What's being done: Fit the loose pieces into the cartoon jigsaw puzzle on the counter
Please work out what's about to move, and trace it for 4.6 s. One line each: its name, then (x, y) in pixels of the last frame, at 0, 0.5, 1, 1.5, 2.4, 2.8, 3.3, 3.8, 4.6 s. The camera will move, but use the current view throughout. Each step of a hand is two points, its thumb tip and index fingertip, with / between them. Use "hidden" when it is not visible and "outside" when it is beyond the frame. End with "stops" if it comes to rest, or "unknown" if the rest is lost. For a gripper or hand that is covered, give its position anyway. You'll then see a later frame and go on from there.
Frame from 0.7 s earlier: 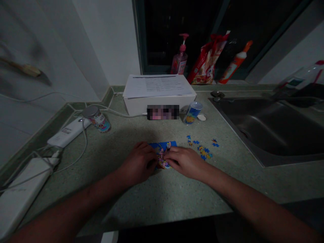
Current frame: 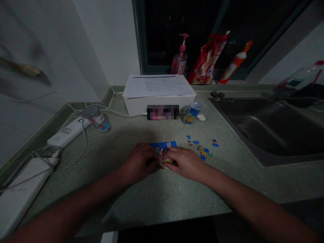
pink jigsaw piece: hidden hidden hidden (162, 155) (182, 132) (179, 134) (179, 135) (180, 136) hidden
left hand: (157, 161)/(160, 163) (159, 163)/(158, 163) (159, 161)/(159, 162) (157, 156)/(158, 157) (153, 151)/(156, 149) (154, 152)/(156, 150) (153, 152)/(156, 151) (153, 151)/(156, 151) (142, 138)/(144, 137)
right hand: (164, 164)/(163, 162) (165, 164)/(164, 162) (165, 163)/(164, 162) (166, 161)/(163, 157) (186, 133)/(185, 134) (181, 134)/(180, 135) (183, 136)/(179, 138) (182, 137)/(182, 137) (180, 136)/(177, 134)

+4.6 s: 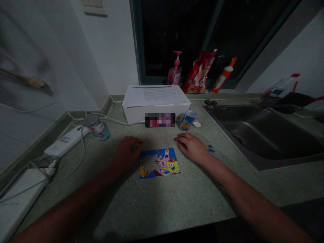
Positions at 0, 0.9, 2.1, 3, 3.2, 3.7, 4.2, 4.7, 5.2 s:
dark blue patterned jigsaw piece: (210, 146) (210, 146) (210, 146) (209, 144) (209, 144) (209, 144) (207, 144) (184, 148) (158, 154)
left hand: (140, 146)/(143, 145) (138, 142)/(139, 142) (138, 142)/(139, 143) (138, 142)/(139, 143) (138, 142)/(139, 143) (138, 142)/(139, 143) (138, 142)/(139, 143) (143, 147)/(145, 147) (155, 160)/(156, 161)
right hand: (178, 143)/(174, 141) (210, 137)/(207, 138) (208, 148)/(206, 149) (211, 146)/(206, 145) (211, 147)/(208, 146) (211, 146)/(209, 146) (208, 144)/(208, 144) (185, 148)/(182, 147) (158, 157)/(157, 155)

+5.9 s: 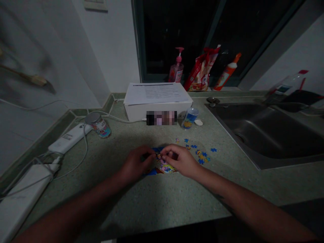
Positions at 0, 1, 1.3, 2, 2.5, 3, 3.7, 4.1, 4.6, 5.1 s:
left hand: (154, 155)/(154, 158) (155, 157)/(156, 161) (156, 157)/(157, 163) (154, 159)/(157, 159) (156, 162)/(157, 163) (156, 162)/(156, 163) (156, 162)/(158, 160) (157, 160)/(160, 160) (157, 163)/(160, 159) (155, 160)/(157, 157)
right hand: (163, 157)/(160, 156) (163, 159)/(156, 157) (162, 161)/(158, 160) (163, 160)/(161, 158) (163, 165)/(162, 163) (163, 166)/(162, 164) (162, 167)/(160, 164) (162, 166)/(161, 164) (160, 162)/(161, 163) (167, 155)/(165, 156)

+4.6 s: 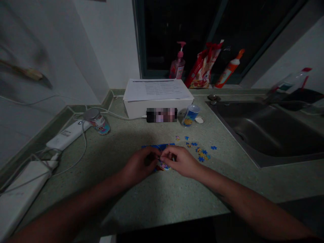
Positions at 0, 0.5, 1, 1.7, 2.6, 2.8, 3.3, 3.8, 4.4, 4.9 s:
dark blue patterned jigsaw piece: (159, 159) (165, 152) (195, 136) hidden hidden hidden hidden hidden hidden hidden
blue and yellow jigsaw piece: (188, 144) (188, 144) (188, 144) (189, 144) (183, 146) stops
left hand: (157, 160)/(160, 156) (155, 157)/(157, 155) (154, 155)/(156, 152) (153, 153)/(154, 151) (152, 152)/(153, 150) (152, 153)/(154, 150) (152, 152)/(154, 150) (152, 152)/(154, 150) (152, 153)/(154, 150) (145, 143)/(145, 141)
right hand: (160, 159)/(161, 160) (167, 152)/(166, 153) (197, 135)/(195, 137) (191, 146)/(188, 142) (186, 148)/(183, 147) (188, 147)/(183, 146) (187, 148)/(180, 146) (187, 149)/(186, 151) (187, 149)/(177, 145) (199, 138)/(195, 139)

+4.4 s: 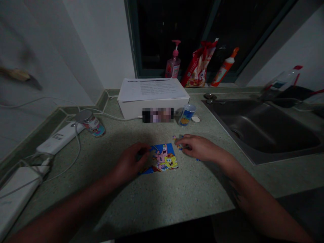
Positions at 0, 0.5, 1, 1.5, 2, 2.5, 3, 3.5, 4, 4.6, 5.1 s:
left hand: (148, 154)/(150, 151) (141, 144)/(141, 142) (135, 137)/(135, 137) stops
right hand: (184, 149)/(174, 145) (195, 137)/(192, 138) (204, 146)/(202, 147) (202, 152)/(201, 153) (194, 137)/(191, 136) (195, 138)/(190, 138) (194, 139)/(190, 139) (195, 139)/(190, 139) (196, 139)/(190, 139) (196, 136)/(194, 139) (196, 138)/(190, 137)

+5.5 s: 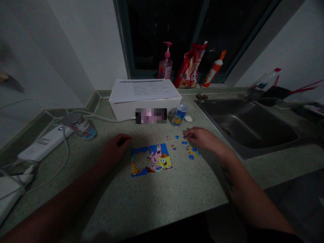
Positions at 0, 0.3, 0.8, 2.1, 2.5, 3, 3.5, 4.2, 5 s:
pink jigsaw piece: (168, 137) (168, 137) (168, 137) (168, 137) (168, 137) (170, 138) (172, 141) (162, 143) (149, 154)
left hand: (130, 140)/(130, 140) (130, 140)/(130, 140) (130, 141)/(130, 140) (130, 141)/(130, 140) (130, 141)/(131, 140) (130, 140)/(131, 140) (130, 140)/(131, 140) (140, 148)/(140, 147) (146, 156)/(146, 155)
right hand: (189, 139)/(184, 138) (189, 139)/(184, 139) (189, 139)/(185, 139) (189, 136)/(185, 137) (172, 139)/(164, 136) (172, 139)/(169, 139) (175, 142)/(173, 141) (163, 144)/(161, 143) (152, 159)/(149, 157)

